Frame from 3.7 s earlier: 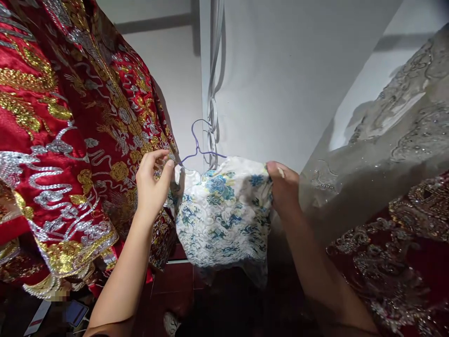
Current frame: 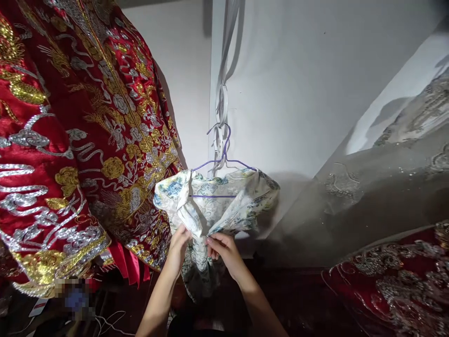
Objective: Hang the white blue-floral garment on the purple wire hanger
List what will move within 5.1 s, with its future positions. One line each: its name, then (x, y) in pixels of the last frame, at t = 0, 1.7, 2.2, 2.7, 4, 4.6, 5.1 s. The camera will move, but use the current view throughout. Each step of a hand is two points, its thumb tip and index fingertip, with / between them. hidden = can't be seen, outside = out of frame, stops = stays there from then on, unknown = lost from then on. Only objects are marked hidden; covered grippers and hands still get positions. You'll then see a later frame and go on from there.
white blue-floral garment: (210, 213) (214, 203) (233, 224) (243, 287) (227, 217) (246, 226) (228, 225)
purple wire hanger: (221, 176) (221, 176) (221, 176) (221, 176) (232, 169) (230, 173) (220, 167)
left hand: (194, 231)/(198, 224) (145, 182)/(150, 183) (192, 217)/(193, 223) (235, 256)/(240, 243) (190, 176)/(198, 172) (192, 175)/(190, 174) (187, 175)/(183, 183)
right hand: (208, 238)/(205, 247) (222, 229)/(224, 241) (225, 240)/(226, 256) unknown

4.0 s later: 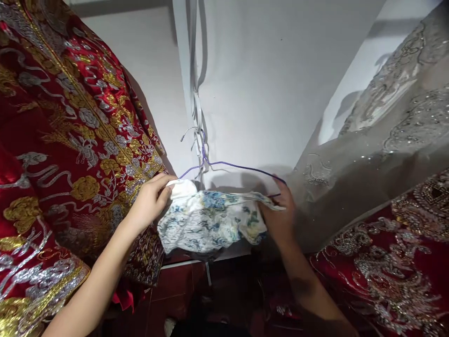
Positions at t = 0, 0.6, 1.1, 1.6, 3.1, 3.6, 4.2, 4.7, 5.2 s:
white blue-floral garment: (214, 222) (233, 229) (217, 229) (239, 199) (213, 215) (201, 200) (203, 217) (194, 217) (204, 218)
purple wire hanger: (214, 173) (216, 178) (206, 171) (241, 139) (196, 183) stops
left hand: (172, 185)/(181, 180) (175, 183)/(173, 182) (169, 184)/(167, 192) (181, 173)/(183, 168) (198, 211)/(196, 214) (191, 214)/(194, 226) unknown
right hand: (257, 198)/(271, 177) (274, 198)/(273, 200) unknown

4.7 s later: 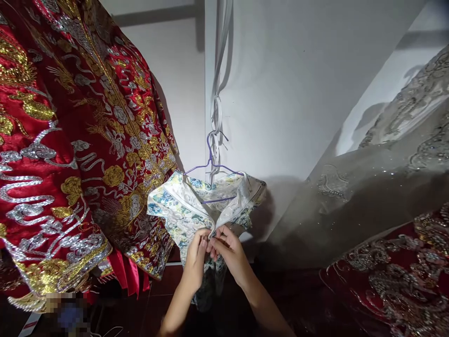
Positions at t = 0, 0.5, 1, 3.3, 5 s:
white blue-floral garment: (206, 213) (215, 216) (210, 215) (207, 252) (233, 242)
left hand: (208, 238)/(213, 238) (223, 253)/(225, 261) (212, 244)/(209, 253) (188, 275)/(181, 284) (185, 179)/(183, 184)
right hand: (211, 237)/(218, 240) (229, 196)/(240, 201) (224, 173)/(235, 175) (229, 206)/(229, 208) (305, 173)/(275, 180)

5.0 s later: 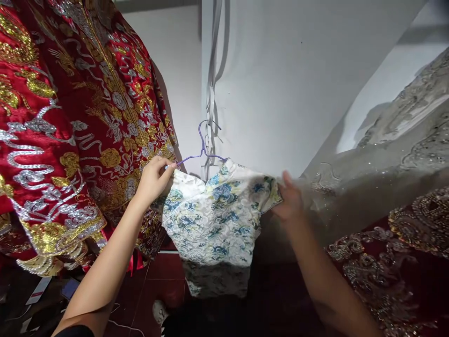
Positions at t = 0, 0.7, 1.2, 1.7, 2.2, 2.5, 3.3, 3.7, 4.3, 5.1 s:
white blue-floral garment: (216, 225) (205, 254) (205, 263) (224, 218) (200, 206) (196, 203) (222, 204) (212, 206) (204, 199) (225, 258)
purple wire hanger: (203, 161) (196, 200) (209, 200) (219, 152) (211, 164) stops
left hand: (176, 165)/(175, 170) (210, 193)/(216, 200) (235, 198)/(226, 204) unknown
right hand: (290, 166)/(263, 172) (220, 189)/(221, 173) unknown

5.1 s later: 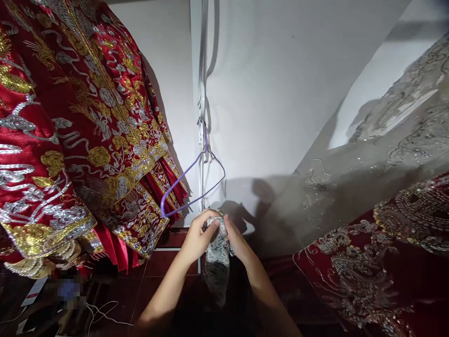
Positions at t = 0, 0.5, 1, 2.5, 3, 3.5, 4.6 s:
white blue-floral garment: (217, 255) (212, 240) (194, 226) (204, 217) (222, 195) (178, 265) (206, 205)
purple wire hanger: (199, 178) (199, 178) (199, 178) (205, 159) (228, 140) (182, 214) (201, 167)
left hand: (219, 219)/(222, 222) (190, 250)/(192, 246) (157, 217)/(156, 223) (168, 164)/(166, 174) (172, 153)/(175, 147) (189, 223)/(184, 235) (197, 227)/(197, 231)
right hand: (224, 216)/(212, 221) (224, 193)/(216, 187) (229, 191)/(230, 197) unknown

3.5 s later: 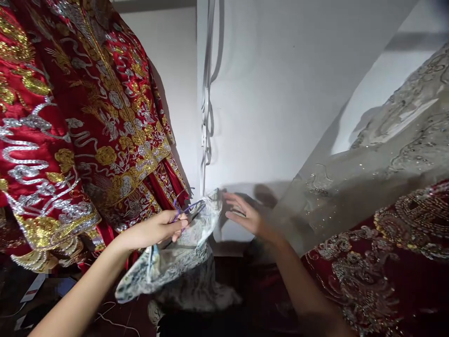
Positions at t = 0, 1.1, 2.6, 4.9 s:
white blue-floral garment: (179, 262) (207, 206) (195, 200) (161, 219)
purple wire hanger: (184, 213) (197, 166) stops
left hand: (190, 222)/(185, 234) (198, 227)/(197, 232) (199, 168)/(190, 170) (133, 179)/(137, 177)

